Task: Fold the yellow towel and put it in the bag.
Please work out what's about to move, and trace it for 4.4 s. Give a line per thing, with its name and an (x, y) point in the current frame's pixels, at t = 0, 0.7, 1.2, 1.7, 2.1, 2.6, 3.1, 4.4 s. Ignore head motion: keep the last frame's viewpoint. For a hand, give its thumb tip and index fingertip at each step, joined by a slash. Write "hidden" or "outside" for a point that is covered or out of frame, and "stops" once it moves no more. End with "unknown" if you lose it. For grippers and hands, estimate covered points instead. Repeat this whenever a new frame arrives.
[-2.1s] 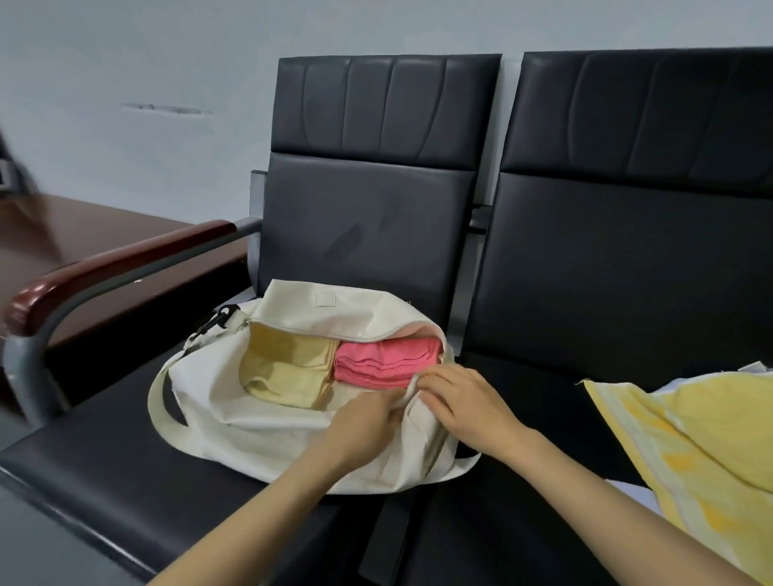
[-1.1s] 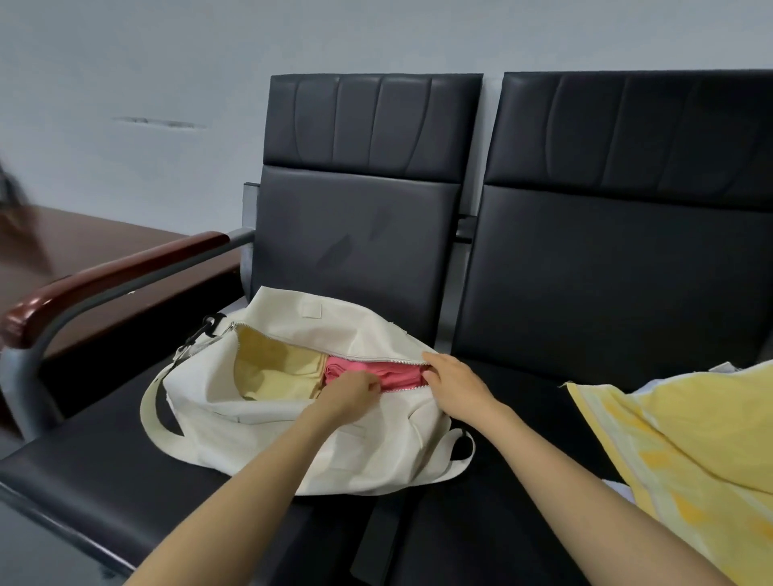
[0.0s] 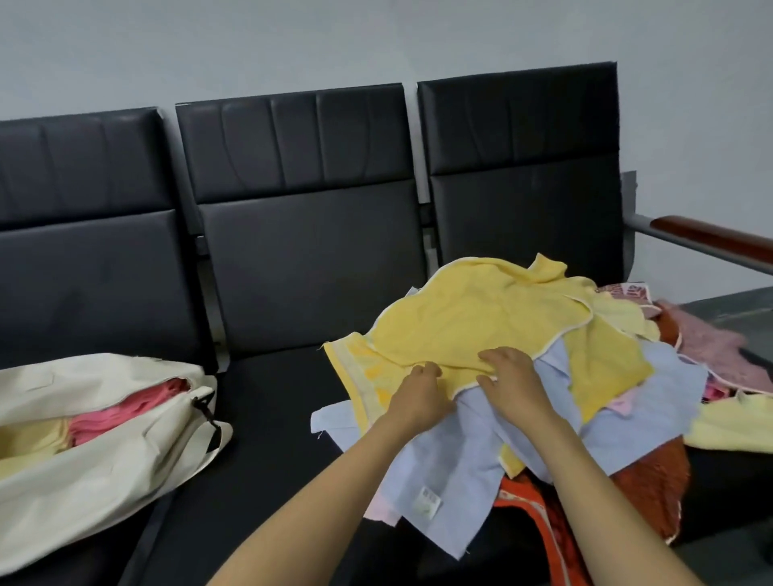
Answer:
yellow towel with patterned border: (465, 324) (456, 337) (407, 387) (409, 379) (415, 383) (407, 392) (348, 437) (224, 453)
left hand: (453, 401)/(437, 374) (363, 421)/(365, 424) (271, 447)/(268, 427) (256, 419)/(266, 427) (309, 437)/(298, 428) (243, 446)/(232, 460) (148, 476)/(142, 467) outside
right hand: (479, 374)/(480, 353) (403, 406)/(392, 399) (288, 444)/(292, 453) (356, 404)/(360, 401) (321, 418)/(316, 420) (422, 372)/(409, 350) (359, 411)/(344, 401) (290, 261)/(277, 284)

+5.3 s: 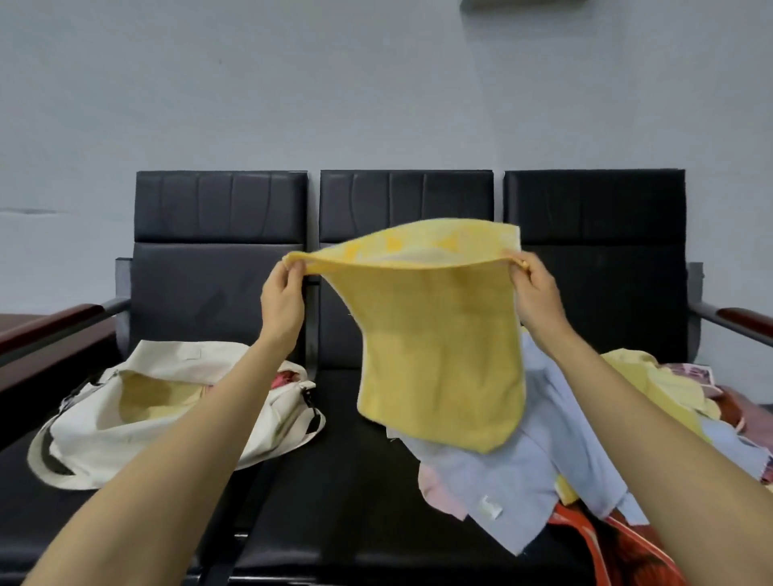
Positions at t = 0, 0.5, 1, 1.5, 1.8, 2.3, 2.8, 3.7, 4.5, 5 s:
yellow towel with patterned border: (437, 332) (432, 454) (431, 452) (433, 452) (432, 452) (424, 372) (398, 320) (400, 349) (385, 361) (397, 386)
left hand: (299, 262)/(313, 270) (325, 456)/(327, 473) (350, 438)/(345, 448) (360, 443)/(352, 438) (361, 444)/(372, 411) (331, 362)/(318, 311) (284, 245)/(267, 177) (272, 268)/(284, 247) (248, 244)/(248, 236) (260, 235)/(254, 252)
right hand: (512, 264)/(497, 256) (517, 464)/(549, 455) (514, 441)/(528, 448) (506, 438)/(499, 425) (508, 436)/(492, 401) (527, 358)/(526, 300) (526, 249)/(539, 185) (527, 252)/(519, 228) (526, 254)/(522, 242) (525, 237)/(520, 239)

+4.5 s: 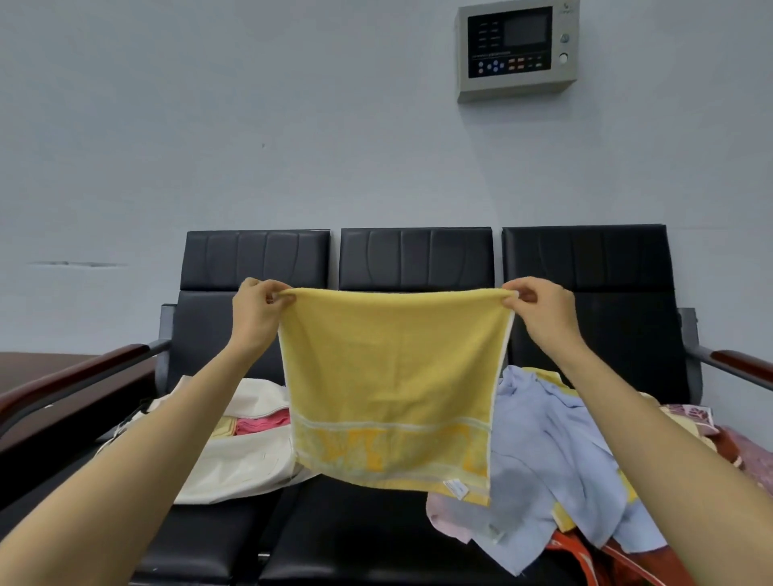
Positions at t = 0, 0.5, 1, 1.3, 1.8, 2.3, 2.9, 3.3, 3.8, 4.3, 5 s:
yellow towel with patterned border: (394, 387) (404, 408) (406, 458) (401, 411) (415, 402) (409, 481) (412, 519) (414, 526) (409, 537) (384, 520) (441, 524)
left hand: (288, 292)/(288, 286) (298, 286)/(293, 298) (320, 382)/(314, 386) (306, 331)/(297, 336) (296, 305)/(277, 288) (317, 387)/(308, 374) (310, 524)/(313, 524) (320, 554)/(316, 560) (339, 509)/(312, 507) (320, 461)/(325, 450) (454, 494)/(453, 450)
right hand: (506, 299)/(502, 290) (506, 286)/(503, 288) (487, 363)/(483, 368) (486, 328)/(491, 334) (534, 279)/(530, 281) (497, 374)/(494, 375) (527, 521)/(518, 521) (523, 556)/(513, 556) (432, 530)/(425, 487) (385, 532)/(391, 487) (470, 493)/(461, 500)

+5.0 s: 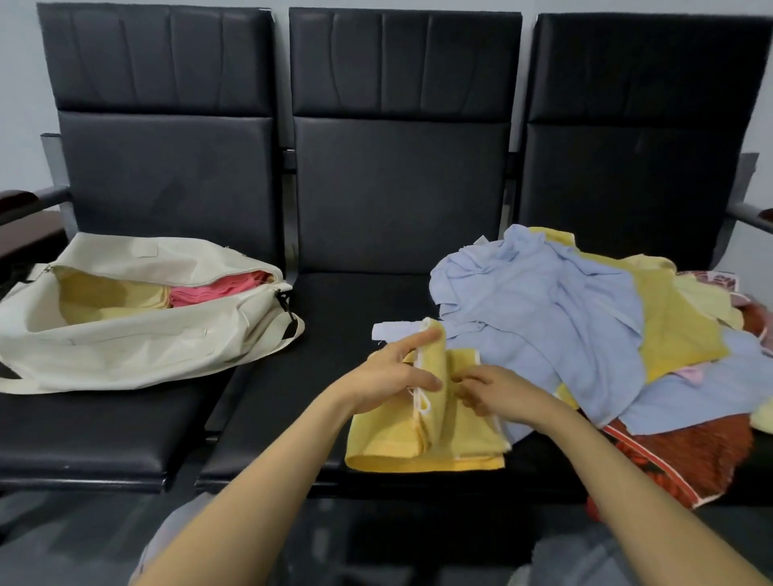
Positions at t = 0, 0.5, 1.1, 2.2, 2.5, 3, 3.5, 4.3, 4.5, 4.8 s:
yellow towel with patterned border: (423, 413) (432, 406) (436, 408) (378, 348) (378, 347) (374, 321) (338, 319) (156, 263) (161, 274) (159, 261)
left hand: (443, 385)/(445, 331) (403, 364)/(412, 347) (417, 403)/(404, 368) (356, 328)/(362, 327) (352, 343)/(354, 307) (346, 356)/(331, 287) (320, 346)/(305, 320) (141, 283)/(124, 276) (145, 297)/(129, 288) (147, 290)/(148, 286)
right hand: (460, 378)/(447, 382) (464, 375)/(467, 370) (441, 384)/(469, 381) (416, 334)/(428, 322) (413, 332)/(412, 305) (413, 341)/(423, 293) (395, 340)/(399, 309) (224, 278)/(214, 251) (226, 289)/(221, 265) (220, 275)/(222, 263)

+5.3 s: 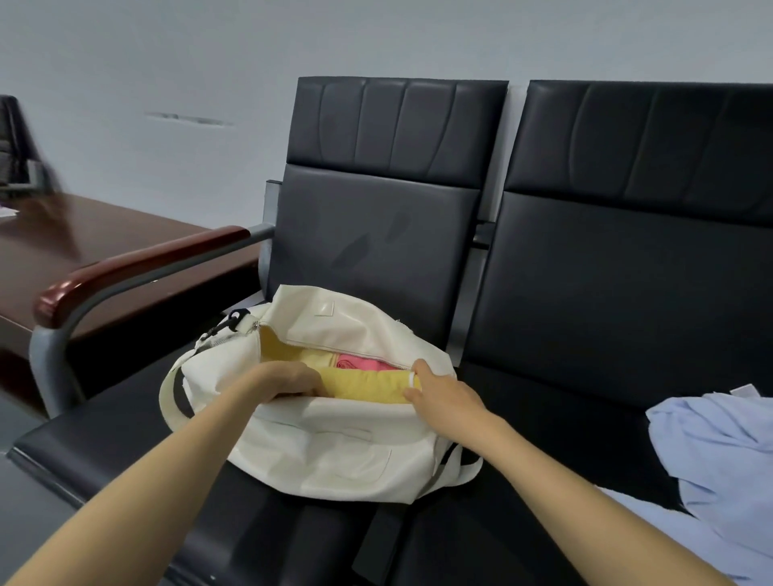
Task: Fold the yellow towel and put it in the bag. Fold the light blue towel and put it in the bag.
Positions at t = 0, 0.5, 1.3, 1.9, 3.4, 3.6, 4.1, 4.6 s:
cream shoulder bag: (329, 413) (332, 422) (325, 423) (318, 430) (322, 480) stops
yellow towel with patterned border: (365, 384) (372, 398) (370, 391) (379, 388) (362, 377) stops
light blue towel: (720, 459) (720, 459) (720, 459) (720, 459) (720, 459) (720, 459) outside outside
left hand: (328, 399)/(318, 406) (349, 396)/(352, 391) (355, 396)/(329, 381) (363, 403)/(363, 390) outside outside outside (600, 495)/(602, 509)
right hand: (406, 386)/(413, 379) (418, 395)/(414, 374) (395, 414)/(404, 428) (390, 402)/(402, 402) outside outside outside outside

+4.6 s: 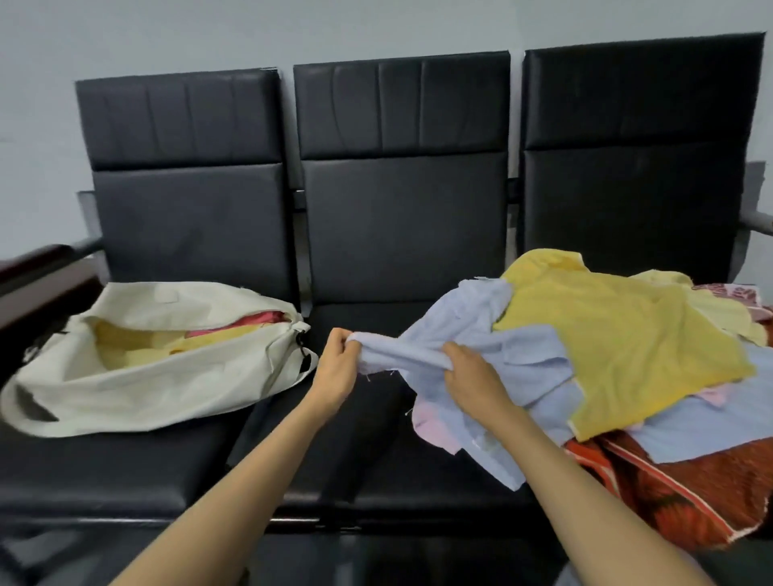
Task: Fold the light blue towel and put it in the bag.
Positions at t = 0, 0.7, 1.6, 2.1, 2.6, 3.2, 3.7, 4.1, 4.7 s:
light blue towel: (465, 338) (387, 390) (386, 374) (380, 370) (356, 368) (393, 328) (388, 373) (408, 208) (393, 439)
left hand: (355, 338)/(359, 347) (374, 453)/(362, 436) (345, 417)/(338, 413) (348, 392)/(337, 401) (250, 336)/(258, 334) (215, 213)/(213, 227) (286, 298)/(276, 298) (219, 120)/(231, 132) (270, 401)/(266, 398)
right hand: (453, 364)/(440, 363) (420, 402)/(420, 379) (415, 419)/(403, 401) (390, 358)/(380, 360) (426, 301)/(420, 312) (482, 253)/(500, 253) (478, 284)/(477, 282) (530, 68)/(510, 76) (500, 336)/(507, 351)

